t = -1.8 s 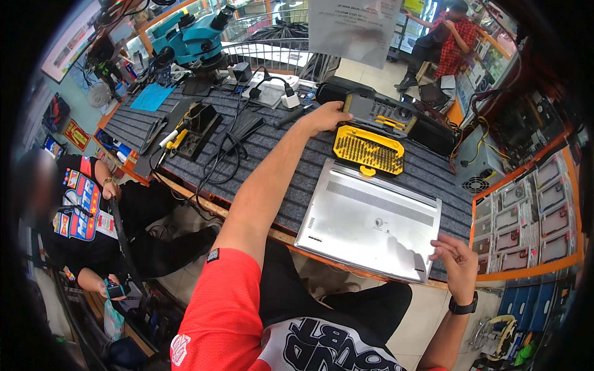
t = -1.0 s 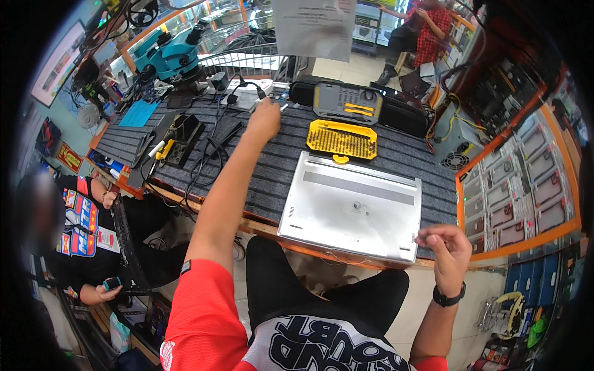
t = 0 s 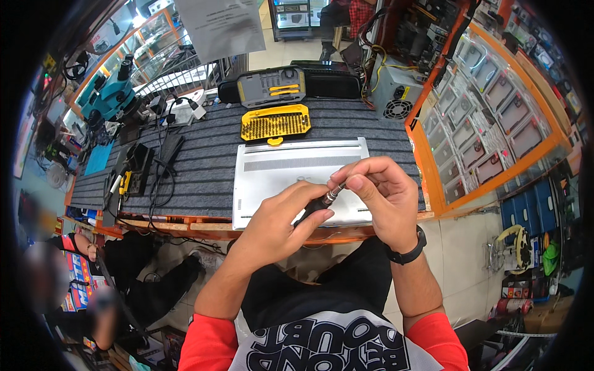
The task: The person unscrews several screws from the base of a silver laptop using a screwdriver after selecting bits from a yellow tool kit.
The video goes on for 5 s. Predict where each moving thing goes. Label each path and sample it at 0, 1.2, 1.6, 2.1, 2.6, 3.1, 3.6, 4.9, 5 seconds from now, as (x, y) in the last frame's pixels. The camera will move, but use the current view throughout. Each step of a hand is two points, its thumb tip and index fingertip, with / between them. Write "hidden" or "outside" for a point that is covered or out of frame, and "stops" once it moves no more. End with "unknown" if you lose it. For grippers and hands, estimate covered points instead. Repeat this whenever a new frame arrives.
black-handled screwdriver: (317, 205) (379, 108) (373, 108) (373, 110) (373, 110) (373, 109) (372, 108) (373, 107) (368, 106)
left hand: (327, 216)/(327, 193) (234, 117)/(240, 109) (216, 121)/(220, 111) (221, 122)/(225, 111) (221, 123)/(226, 113) (221, 125)/(229, 115) (224, 122)/(230, 113) (248, 119)/(253, 116) (251, 119)/(256, 116)
right hand: (352, 182)/(349, 173) (385, 113)/(395, 89) (381, 109)/(397, 83) (381, 112)/(396, 87) (381, 113)/(395, 90) (381, 112)/(394, 90) (379, 112)/(391, 91) (374, 112)/(376, 108) (372, 112)/(371, 107)

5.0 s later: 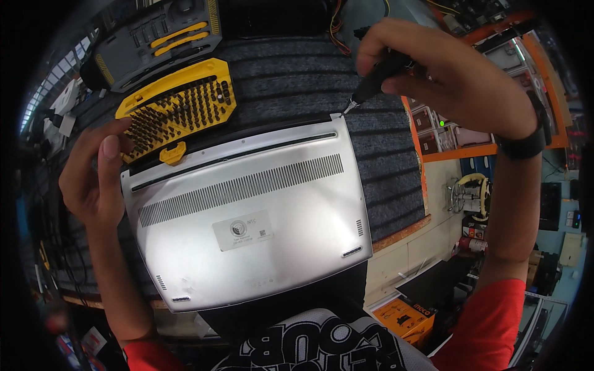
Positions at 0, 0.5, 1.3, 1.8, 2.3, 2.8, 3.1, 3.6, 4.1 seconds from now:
black-handled screwdriver: (382, 73) (383, 81) (380, 73) (382, 74) (383, 71) (384, 74) (392, 66) (265, 72) (365, 76)
left hand: (110, 140)/(121, 123) (119, 138)/(128, 125) (123, 136)/(132, 125) (121, 135)/(134, 120) (128, 135)/(135, 123) (131, 138)/(136, 124) (142, 138)/(143, 121) (180, 157)/(173, 124) (85, 131)/(84, 127)
right hand: (379, 81)/(376, 70) (389, 77)/(382, 68) (373, 75)/(371, 68) (370, 77)/(364, 69) (387, 79)/(375, 65) (382, 86)/(375, 69) (403, 78)/(390, 56) (290, 86)/(269, 41) (369, 85)/(366, 65)

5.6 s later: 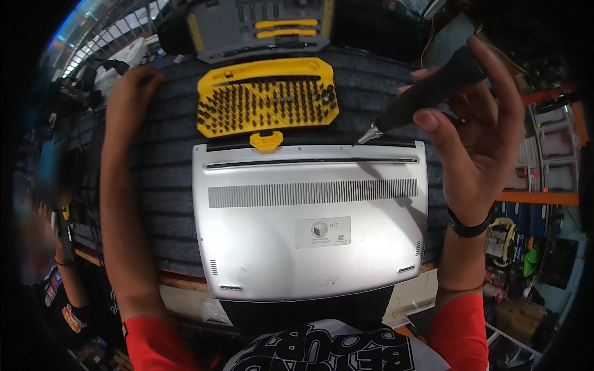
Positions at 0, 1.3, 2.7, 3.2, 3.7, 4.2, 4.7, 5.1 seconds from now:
black-handled screwdriver: (425, 94) (390, 99) (385, 96) (386, 99) (386, 97) (384, 96) (374, 101) (377, 101)
right hand: (425, 116)/(474, 43) (399, 121)/(434, 62) (399, 124)/(425, 73) (402, 124)/(425, 75) (402, 122)/(419, 78) (401, 121)/(414, 79) (393, 108)/(387, 73) (392, 106)/(386, 76)

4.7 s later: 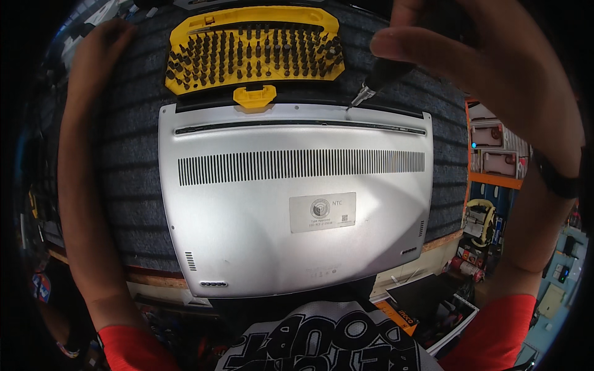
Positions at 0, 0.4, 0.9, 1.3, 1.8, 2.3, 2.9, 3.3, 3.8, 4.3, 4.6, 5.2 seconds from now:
black-handled screwdriver: (401, 58) (403, 58) (404, 57) (403, 56) (477, 72) (454, 80) (434, 61) hidden hidden hidden hidden hidden
left hand: (130, 30)/(126, 27) (131, 31)/(126, 27) (130, 31)/(125, 28) (130, 32)/(126, 28) (241, 73)/(284, 35) (287, 178)/(289, 109) (167, 115)/(169, 73) (177, 110)/(181, 85) (174, 110)/(182, 86) unknown
right hand: (425, 68)/(418, 30) (421, 66)/(415, 33) (423, 65)/(421, 37) (427, 56)/(426, 34) (513, 91)/(502, 61) (473, 92)/(495, 46) (442, 69)/(489, 8) unknown

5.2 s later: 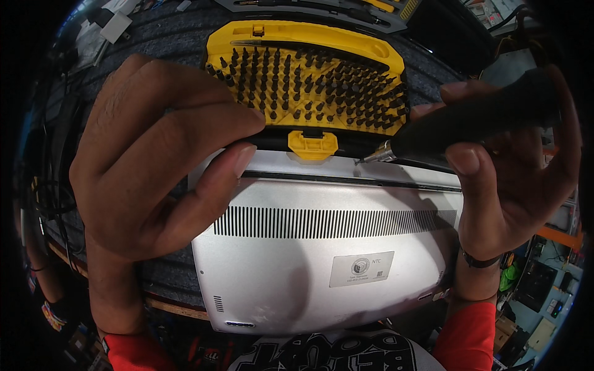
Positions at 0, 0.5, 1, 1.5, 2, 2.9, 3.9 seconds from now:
black-handled screwdriver: hidden (472, 141) (471, 138) (472, 137) (474, 145) (470, 135) (515, 111)

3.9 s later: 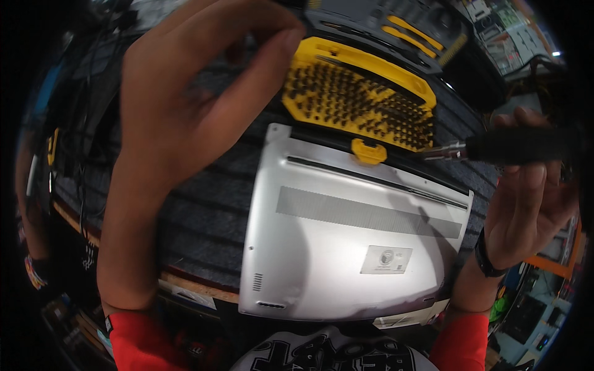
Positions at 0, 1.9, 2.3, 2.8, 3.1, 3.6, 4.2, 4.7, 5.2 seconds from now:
black-handled screwdriver: (510, 147) (331, 50) (324, 49) (325, 49) (322, 48) (326, 49) (467, 43) (455, 71) (504, 128)
left hand: (274, 46)/(290, 33) (281, 11)/outside (269, 11)/(259, 4) (265, 16)/(258, 6) (267, 15)/(261, 5) (266, 19)/(260, 15) (310, 108)/(293, 103) (291, 109)/(282, 111) (273, 134)/(265, 129)

